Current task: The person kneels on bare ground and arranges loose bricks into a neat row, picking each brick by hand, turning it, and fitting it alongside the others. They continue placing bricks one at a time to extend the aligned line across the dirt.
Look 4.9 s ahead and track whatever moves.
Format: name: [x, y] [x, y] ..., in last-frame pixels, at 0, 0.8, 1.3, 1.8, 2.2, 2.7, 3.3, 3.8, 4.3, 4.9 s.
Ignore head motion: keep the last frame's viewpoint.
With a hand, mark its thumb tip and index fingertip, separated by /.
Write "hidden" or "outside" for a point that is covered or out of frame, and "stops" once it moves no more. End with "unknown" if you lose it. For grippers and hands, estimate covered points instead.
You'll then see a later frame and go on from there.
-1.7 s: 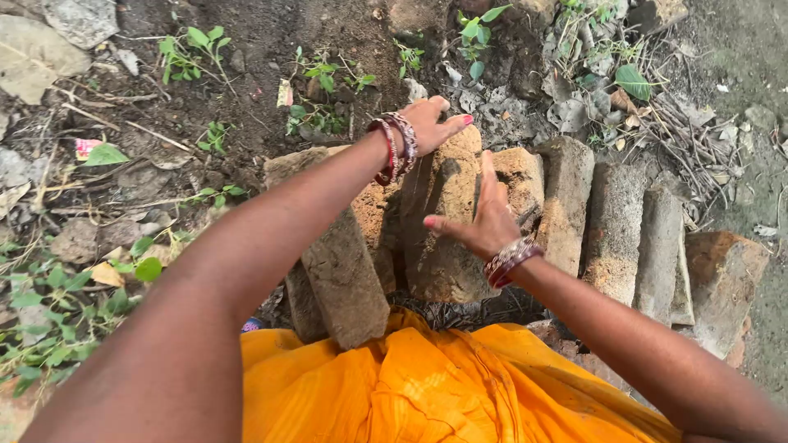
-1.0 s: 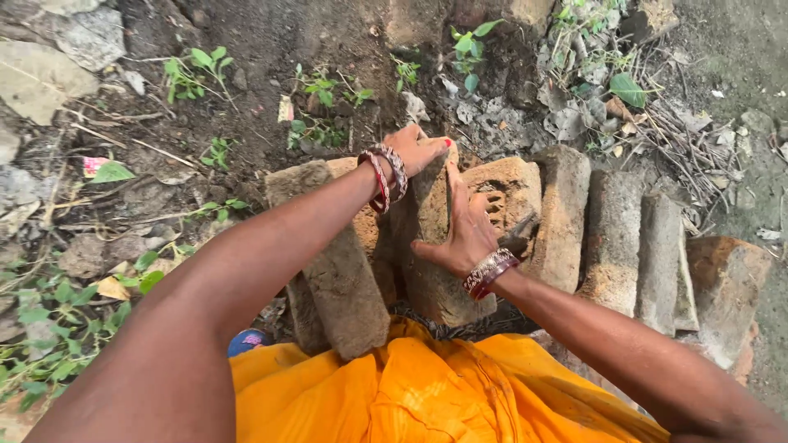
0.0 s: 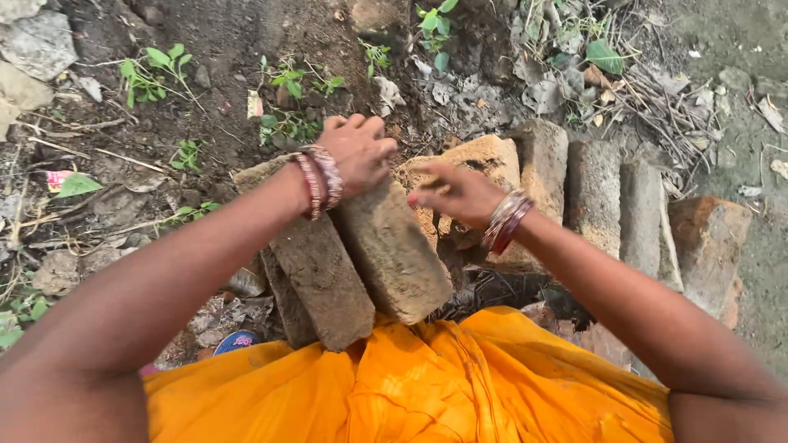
long brown brick with chipped end: [392, 246] [399, 243] [403, 243] [397, 224] stops
broken tan half brick: [474, 178] [461, 190] [441, 195] [440, 201] [449, 200] [447, 207] [432, 190] stops
yellow-tan brick: [539, 185] [539, 185] [539, 185] [539, 185] [539, 185] [531, 198] [485, 184] [493, 187] [507, 193] [501, 189]
rough speckled brick: [595, 203] [595, 203] [595, 203] [595, 203] [595, 203] [595, 203] [595, 203] [595, 203] [595, 203] [602, 231]
left hand: [386, 167]/[384, 158] [385, 168]/[381, 157] [393, 167]/[395, 153] [426, 183]/[439, 154] [435, 209]/[449, 168] [438, 209]/[454, 171] [456, 200]/[472, 149] [454, 222]/[497, 165] [467, 251]/[506, 190] [461, 251]/[506, 189]
right hand: [411, 201]/[410, 170] [454, 172]/[508, 130] [420, 188]/[443, 131] [430, 189]/[440, 144] [498, 150]/[522, 115] [513, 183]/[580, 146] [472, 189]/[478, 141] [476, 189]/[497, 145] [562, 213]/[621, 195] [551, 221]/[614, 193]

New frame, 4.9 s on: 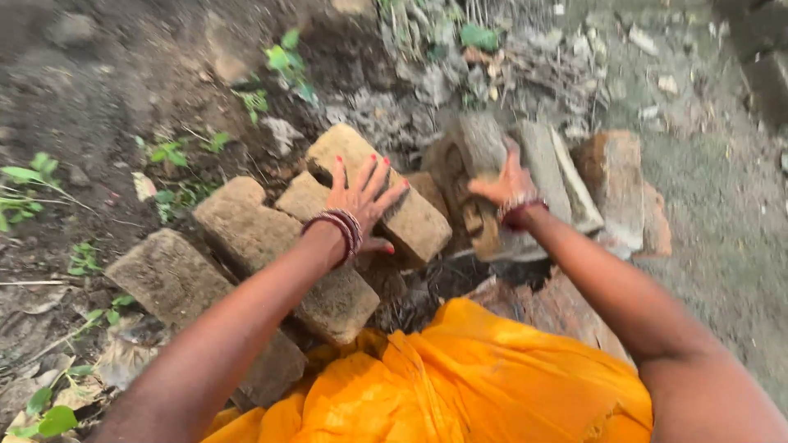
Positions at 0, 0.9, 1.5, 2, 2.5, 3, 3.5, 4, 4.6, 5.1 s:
rough speckled brick: [480, 185] [441, 181] [429, 181] stops
smooth grey-tan brick: [539, 172] [539, 172] [539, 172] [515, 185] [466, 144] [463, 161] [444, 161] stops
pale whitish brick: [575, 185] [575, 185] [575, 185] [575, 185] [575, 185] [575, 185] [539, 170] [532, 169] [504, 152] [497, 154]
left hand: [388, 252]/[404, 180] [411, 248]/[409, 184] [470, 269]/[494, 231] [312, 303]/[327, 241] [307, 300]/[320, 239] [310, 302]/[321, 243] [318, 291]/[321, 229] [319, 298]/[323, 236] stops
right hand: [471, 187]/[514, 139] [441, 187]/[445, 157] [511, 139]/[551, 104] [498, 182]/[554, 147] [458, 167]/[494, 115] [462, 160]/[480, 138] [541, 177]/[571, 170] [525, 182]/[571, 176] [504, 172]/[533, 145] [500, 172]/[511, 152]

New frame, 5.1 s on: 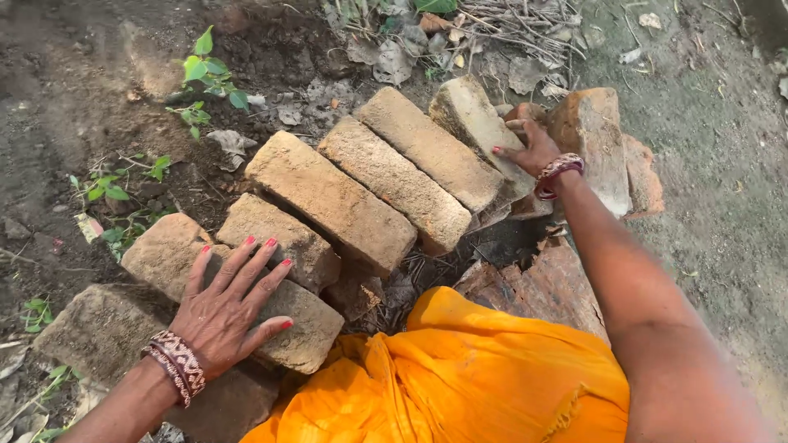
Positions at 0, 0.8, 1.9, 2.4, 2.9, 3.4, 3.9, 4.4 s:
long brown brick with chipped end: [232, 293] [232, 293] [232, 293] [232, 293] [232, 293] [244, 283] [240, 300] [251, 301]
orange and grey brick: [593, 148] [596, 160] [521, 138] stops
left hand: [286, 321]/[286, 261] [259, 322]/[254, 265] [246, 325]/[238, 262] [241, 364]/[257, 345] [19, 343]/[7, 311] [47, 296]/[90, 273] [99, 289]/[105, 276] [84, 297]/[97, 274]
right hand: [494, 150]/[508, 124] [570, 179]/[635, 159] [521, 135]/[530, 115] [523, 84]/[536, 83] [225, 250]/[166, 182] [120, 251]/[134, 227] [113, 249]/[131, 233] [126, 245]/[152, 229]

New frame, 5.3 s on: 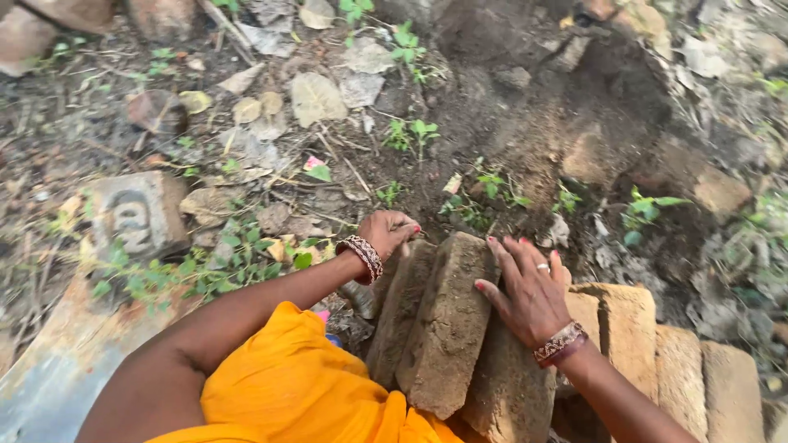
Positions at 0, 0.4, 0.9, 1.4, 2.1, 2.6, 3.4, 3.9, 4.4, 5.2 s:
grey brick with stamped letters: [138, 218] [138, 218] [138, 218] [164, 243] [213, 220] [315, 221] [422, 280] [410, 274] [392, 275] [410, 300]
left hand: [415, 226]/[414, 230] [340, 264]/[325, 248] [189, 306]/[173, 306] [118, 233]/[106, 234] [196, 232]/[131, 217] [310, 236]/[228, 173] [404, 302]/[391, 270] [315, 214]/[314, 222] [373, 286]/[380, 216] [388, 304]/[402, 224]
right hand: [480, 284]/[494, 238] [482, 290]/[490, 233] [486, 297]/[499, 241] [400, 239]/[400, 195] [212, 203]/[268, 181] [345, 204]/[354, 193] [421, 271]/[424, 235] [411, 276]/[402, 217] [387, 271]/[401, 215] [403, 302]/[417, 253]

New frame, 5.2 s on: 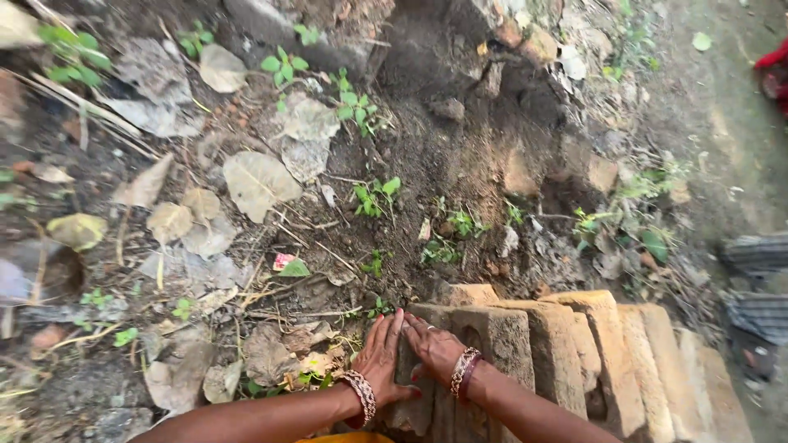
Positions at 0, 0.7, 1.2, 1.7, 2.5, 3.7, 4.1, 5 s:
grey brick with stamped letters: [416, 369] [386, 374] [394, 386] [395, 381] [425, 360] stops
left hand: [418, 393]/[398, 307] [406, 380]/[376, 311] [403, 393]/[369, 317] [419, 380]/[384, 322] [387, 289]/[367, 288] [256, 213]/[258, 204] [255, 222]/[258, 203] [26, 162]/[2, 124]
right hand: [418, 378]/[410, 323] [391, 347]/[384, 330] [455, 353]/[452, 324] [454, 364]/[463, 330] [483, 346]/[481, 318] [494, 377]/[489, 335] [511, 374]/[495, 332] unknown

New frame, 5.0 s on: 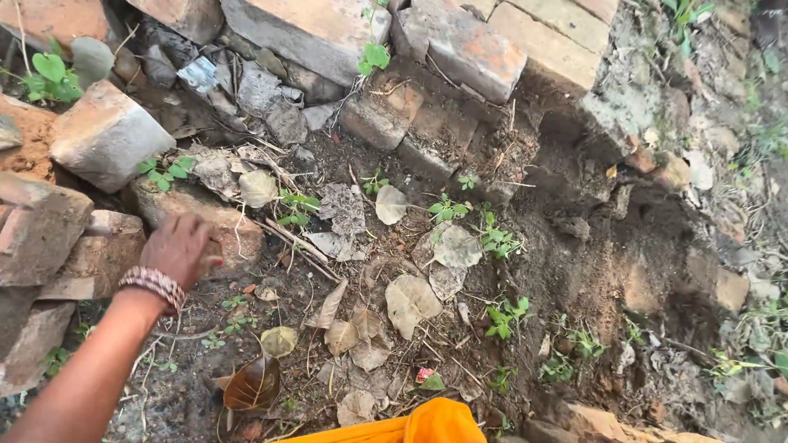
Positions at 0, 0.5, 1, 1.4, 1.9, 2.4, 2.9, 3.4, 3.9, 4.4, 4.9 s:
grey brick with orange patches: [462, 49] [462, 49] [468, 44] [469, 49] [478, 91] [472, 110] [470, 156] [460, 225] [491, 290] [482, 297] [514, 267]
left hand: [223, 259]/[209, 228] [210, 255]/[219, 224] [223, 276]/[216, 228] [204, 272]/[216, 232] [205, 267]/[215, 230] [215, 278]/[220, 236] [214, 269]/[222, 232] [312, 278]/[278, 234] [437, 300]/[412, 268] [440, 293]/[423, 286] [479, 297]/[474, 281]

